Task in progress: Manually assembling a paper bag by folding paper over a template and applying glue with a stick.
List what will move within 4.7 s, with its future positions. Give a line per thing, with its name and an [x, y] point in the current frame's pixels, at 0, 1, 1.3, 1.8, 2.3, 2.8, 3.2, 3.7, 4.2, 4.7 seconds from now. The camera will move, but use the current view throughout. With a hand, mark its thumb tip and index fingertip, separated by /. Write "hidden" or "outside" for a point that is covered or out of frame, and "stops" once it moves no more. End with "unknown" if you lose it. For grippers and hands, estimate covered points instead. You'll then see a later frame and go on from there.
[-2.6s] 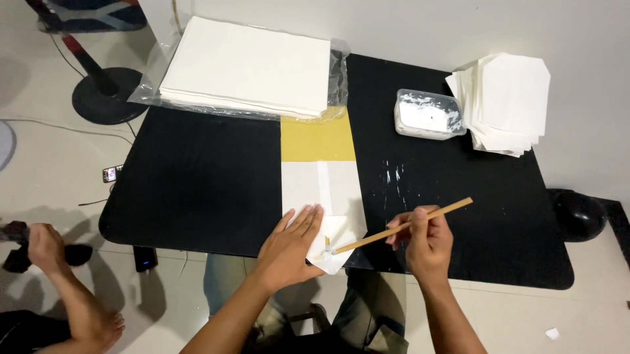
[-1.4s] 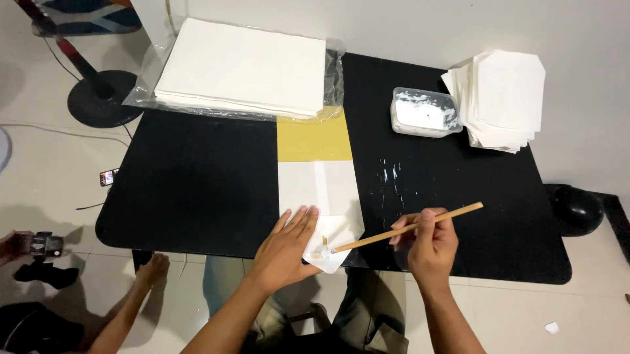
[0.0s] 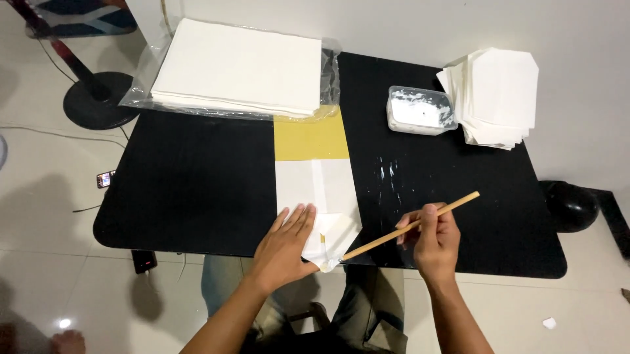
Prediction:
wooden glue stick: [406, 228] [423, 231] [422, 236] [427, 228] [409, 227] [414, 225] [407, 223] [428, 222] [420, 231] [414, 232]
left hand: [321, 266]/[315, 210] [326, 267]/[327, 224] [325, 267]/[326, 221] [326, 265]/[326, 222] [326, 265]/[329, 226] [325, 266]/[318, 215] stops
right hand: [434, 205]/[419, 214] [460, 208]/[444, 217] [451, 216]/[438, 224] [455, 210]/[443, 218] [436, 210]/[426, 217] [442, 208]/[432, 214] [434, 201]/[418, 212] [461, 203]/[443, 210] [453, 208]/[439, 218] [446, 210]/[430, 217]

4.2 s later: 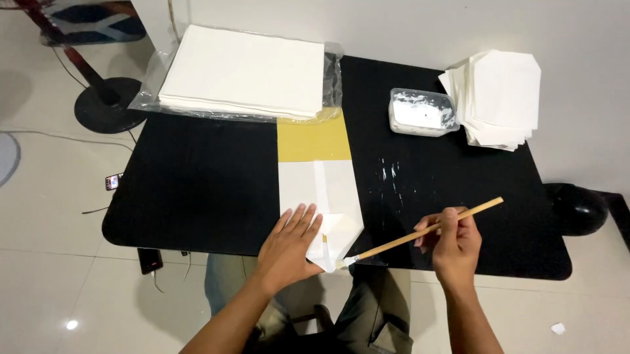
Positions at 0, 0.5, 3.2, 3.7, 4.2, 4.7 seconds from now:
wooden glue stick: [421, 231] [415, 232] [450, 137] stops
folded white paper bag: [321, 208] [321, 208] [297, 219] [296, 222] [290, 247] [294, 272]
yellow cardboard template: [314, 152] [314, 152] [314, 152] [304, 165] [304, 181] [304, 229]
left hand: [329, 268]/[322, 217] [329, 269]/[322, 217] [296, 275]/[303, 244] [261, 271]/[230, 249] [273, 284]/[275, 278] [278, 295]/[283, 281]
right hand: [454, 209]/[440, 219] [447, 210]/[431, 218] outside/[373, 333] [313, 152]/[335, 126] [313, 172]/[333, 145] [331, 265]/[330, 260]

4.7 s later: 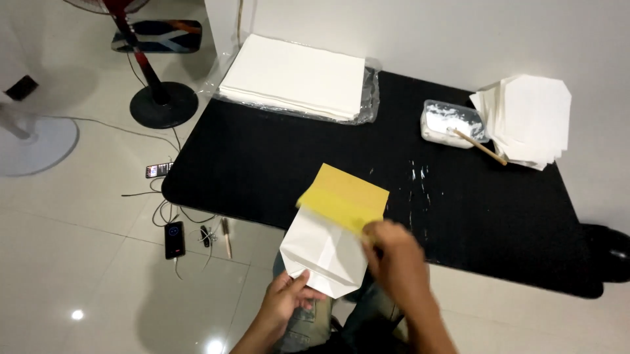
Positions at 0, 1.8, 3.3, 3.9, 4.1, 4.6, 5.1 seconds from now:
folded white paper bag: [324, 254] hidden [519, 210] [547, 115] [552, 106] [536, 97] [536, 97]
yellow cardboard template: [342, 206] [331, 213] hidden hidden hidden [355, 180] [352, 181]
right hand: [364, 242]/[363, 237] [351, 138]/[363, 154] [519, 232]/[515, 230] [554, 123]/[582, 117] [562, 117]/[585, 113] [557, 155]/[582, 148] [350, 225]/[362, 211]

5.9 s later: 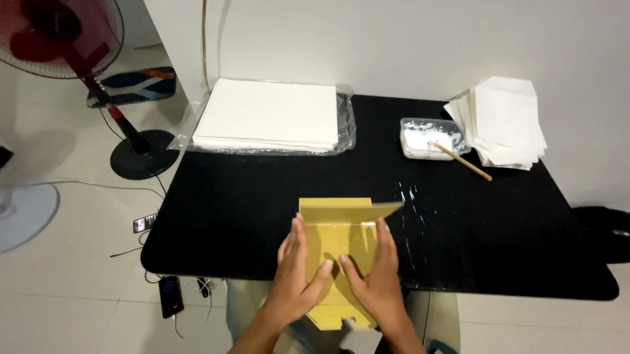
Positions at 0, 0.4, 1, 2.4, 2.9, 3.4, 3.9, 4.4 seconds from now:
yellow cardboard template: [340, 241] [340, 226] [342, 232] [340, 217] [340, 217] [341, 219] [341, 223] [339, 216]
white paper sheet: [269, 112] [269, 112] [269, 112] [269, 112] [269, 112] [269, 112] [274, 100] [278, 100]
left hand: [328, 263]/[297, 219] [335, 250]/[318, 213] [340, 243]/[318, 209] [316, 140]/[318, 130] [301, 140]/[315, 134] [319, 140]/[315, 129] [310, 135]/[318, 135] [319, 129]/[313, 134]
right hand: [344, 257]/[381, 220] [332, 253]/[360, 224] [353, 272]/[359, 255] [357, 301]/[353, 261] [357, 306]/[353, 261] [361, 292]/[353, 266] [360, 289]/[354, 279] [356, 282]/[353, 269]

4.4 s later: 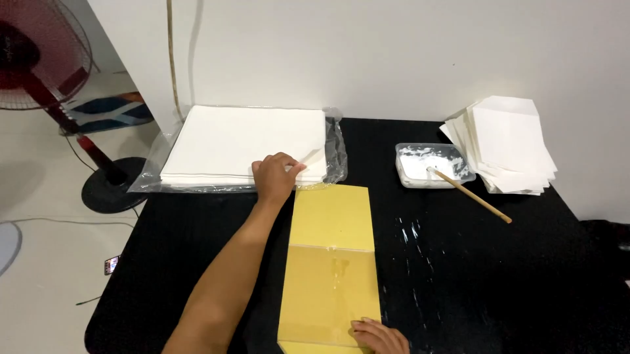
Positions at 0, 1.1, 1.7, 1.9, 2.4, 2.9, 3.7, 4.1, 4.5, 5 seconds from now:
yellow cardboard template: [331, 265] [332, 265] [332, 266] [331, 269] [339, 265] [349, 255] [325, 268] [341, 254] [341, 254] [329, 255]
white paper sheet: [248, 142] [249, 141] [248, 141] [261, 167] [223, 273] [251, 318] [247, 330] [249, 327] [272, 325] [284, 325]
left hand: [304, 164]/[298, 170] [305, 165]/[295, 172] [291, 143]/[292, 145] [279, 190]/[272, 189] outside/[221, 311] [253, 339]/[226, 291] [221, 326]/[183, 293] [225, 311]/[188, 264] [277, 332]/[267, 296] [310, 294]/[297, 252]
right hand: [354, 353]/[350, 332] [352, 353]/[348, 339] outside/[341, 328] outside/[338, 336] [354, 350]/[365, 310] [396, 295]/[406, 268] [325, 346]/[339, 316] [377, 301]/[391, 274] [375, 302]/[386, 273] [353, 307]/[364, 279]

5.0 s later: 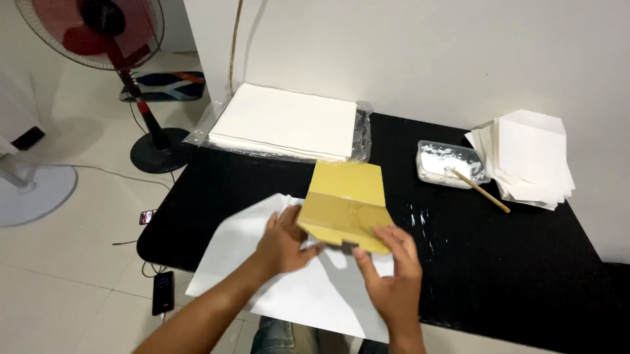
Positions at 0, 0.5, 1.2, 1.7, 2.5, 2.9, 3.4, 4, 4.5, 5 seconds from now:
yellow cardboard template: [346, 206] [341, 216] [332, 221] [332, 220] [329, 217] [325, 217] [327, 220] [327, 219] [329, 218] [341, 213]
white paper sheet: [295, 270] [302, 274] [310, 262] [313, 262] [310, 261] [312, 262] [313, 260] [307, 264] [321, 267] [334, 268]
left hand: [323, 247]/[317, 209] [288, 239]/[283, 209] [290, 230]/[284, 209] [296, 236]/[284, 208] [268, 246]/[246, 218] [250, 304]/[224, 281] [256, 250]/[216, 228] [258, 204]/[249, 218] [248, 173]/[282, 199] [321, 223]/[308, 202]
right hand: [359, 251]/[373, 230] [343, 283]/[365, 253] [336, 298]/[343, 257] [333, 299]/[357, 249] [336, 298]/[357, 246] [343, 291]/[340, 262] [351, 290]/[338, 273] [347, 287]/[335, 275] [340, 293]/[336, 277] [340, 291]/[343, 267]

